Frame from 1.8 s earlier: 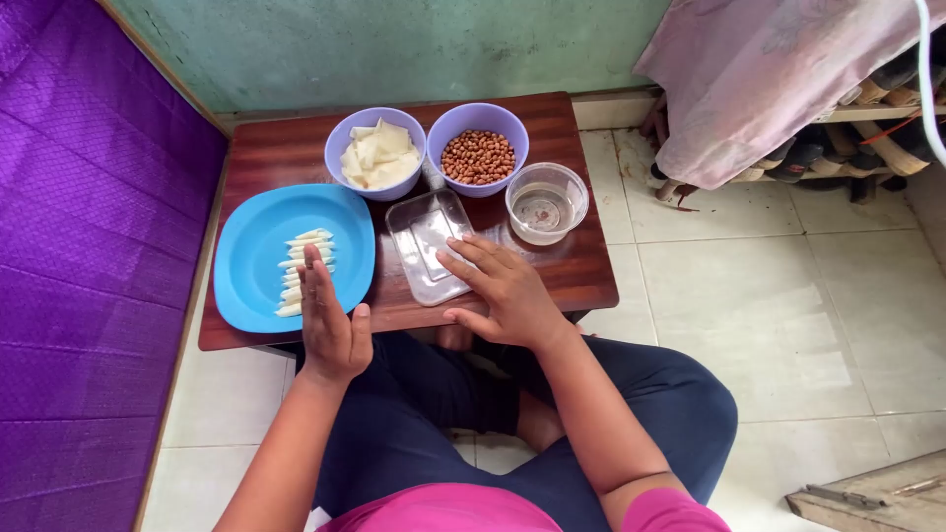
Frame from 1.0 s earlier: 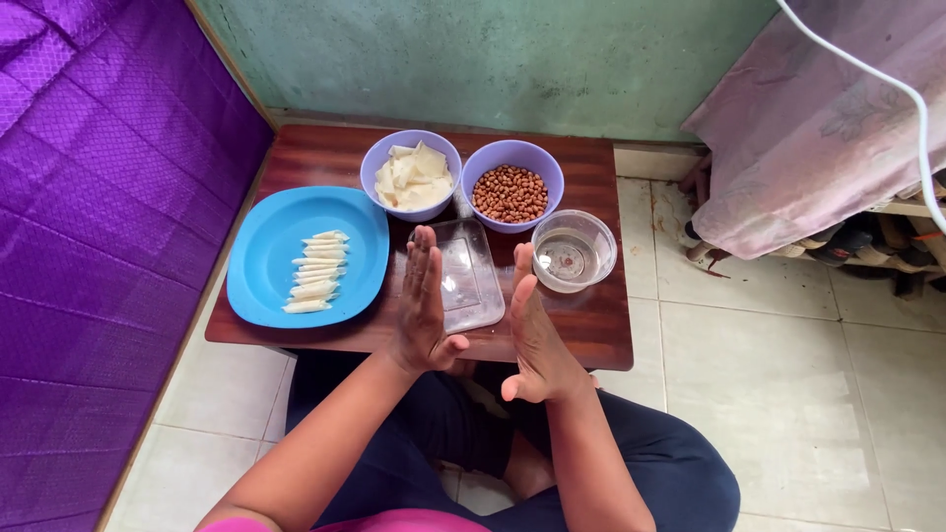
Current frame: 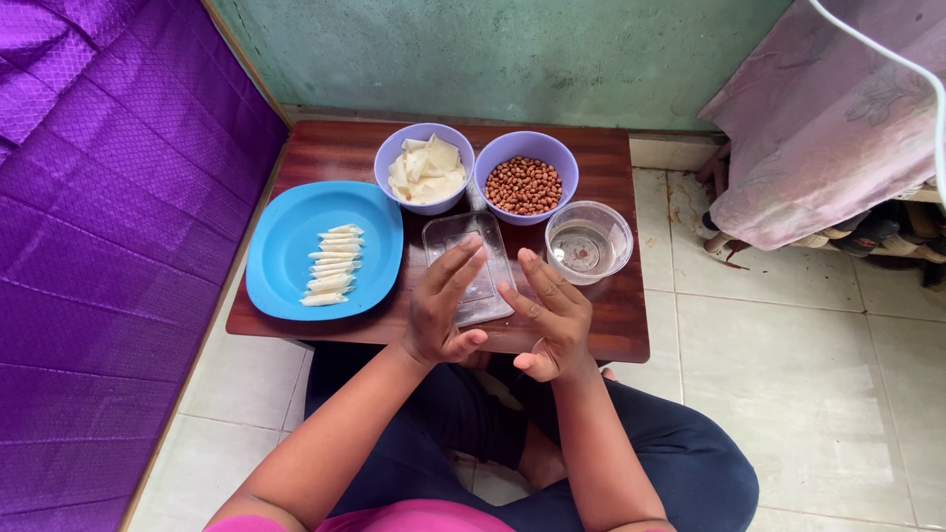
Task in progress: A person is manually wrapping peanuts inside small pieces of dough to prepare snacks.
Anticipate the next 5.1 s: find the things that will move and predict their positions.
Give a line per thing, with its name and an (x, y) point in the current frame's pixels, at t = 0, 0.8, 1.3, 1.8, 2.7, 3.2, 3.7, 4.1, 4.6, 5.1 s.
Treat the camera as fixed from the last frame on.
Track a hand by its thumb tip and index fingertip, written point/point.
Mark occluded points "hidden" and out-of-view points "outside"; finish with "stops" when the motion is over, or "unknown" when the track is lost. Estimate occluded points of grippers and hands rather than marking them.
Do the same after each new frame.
left hand: (486, 348)/(486, 253) (505, 342)/(494, 262) (500, 338)/(484, 254) (485, 331)/(489, 264) (509, 210)/(514, 198) (517, 200)/(522, 181) (522, 195)/(525, 171) (521, 210)/(526, 183) (519, 208)/(522, 193) (520, 206)/(519, 198)
right hand: (516, 376)/(496, 288) (519, 382)/(510, 285) (491, 412)/(516, 287) (467, 383)/(497, 270) (532, 205)/(543, 208) (531, 198)/(538, 199) (538, 227)/(544, 197) (538, 215)/(543, 187) (544, 212)/(543, 198) (539, 208)/(544, 201)

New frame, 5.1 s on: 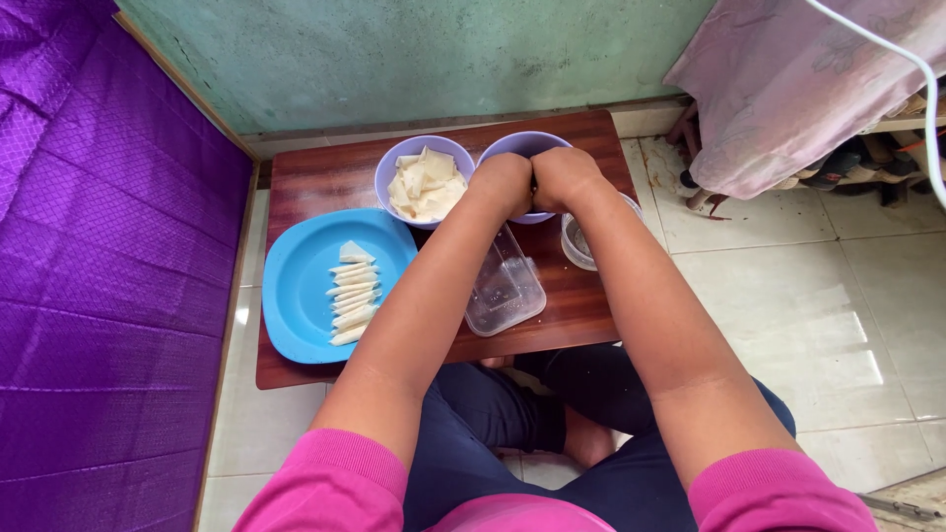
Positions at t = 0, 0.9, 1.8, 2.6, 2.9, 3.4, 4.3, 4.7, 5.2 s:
left hand: (521, 196)/(516, 189) (526, 174)/(519, 174) (513, 187)/(512, 179) (508, 159)/(507, 153) (508, 191)/(506, 186) (514, 179)/(508, 173) (505, 163)/(513, 166) (391, 181)/(397, 174) (408, 198)/(414, 198)
right hand: (541, 195)/(542, 187) (535, 183)/(538, 177) (539, 199)/(540, 182) (537, 183)/(531, 168) (537, 207)/(538, 184) (537, 203)/(535, 173) (531, 181)/(523, 172) (451, 171)/(446, 164) (446, 177)/(445, 168)

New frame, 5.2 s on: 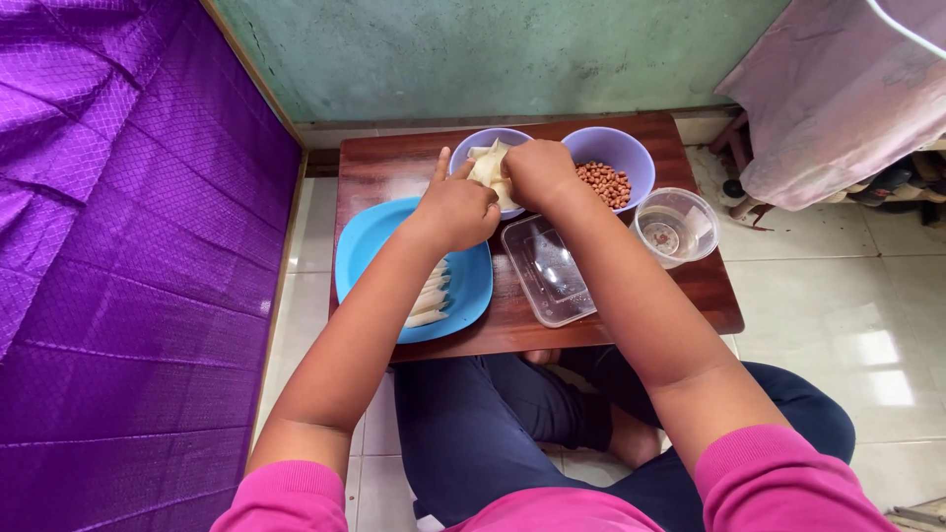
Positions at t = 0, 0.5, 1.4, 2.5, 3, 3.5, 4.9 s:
small white dough wrapper: hidden hidden (509, 177) (572, 304) (578, 310) stops
left hand: (489, 206)/(490, 206) (494, 203)/(492, 203) (504, 196)/(504, 188) (561, 305)/(570, 299) (558, 310)/(570, 304) (564, 315)/(573, 313) (563, 315)/(570, 312)
right hand: (517, 187)/(516, 178) (522, 183)/(510, 175) (526, 187)/(516, 166) (579, 299)/(575, 295) (590, 308)/(586, 303) (592, 310)/(585, 307) (588, 304)/(581, 299)

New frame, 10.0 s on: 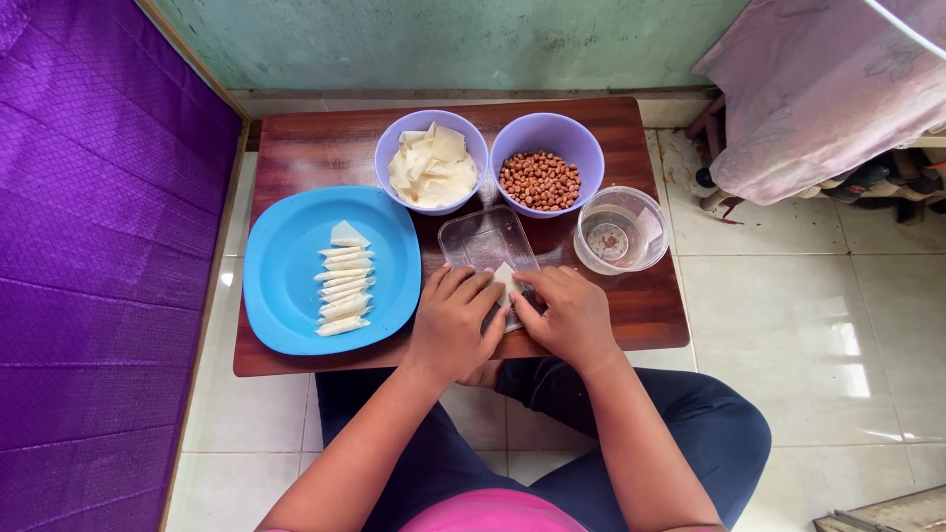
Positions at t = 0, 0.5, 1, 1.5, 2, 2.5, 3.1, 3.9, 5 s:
small white dough wrapper: (506, 282) (508, 283) (503, 296) (506, 298) (505, 295) (514, 294) (509, 301) stops
right hand: (511, 293)/(515, 279) (514, 294)/(518, 271) (519, 304)/(520, 297) (518, 307)/(517, 300) (516, 310)/(513, 298) (514, 314)/(508, 283) (518, 306)/(516, 302) stops

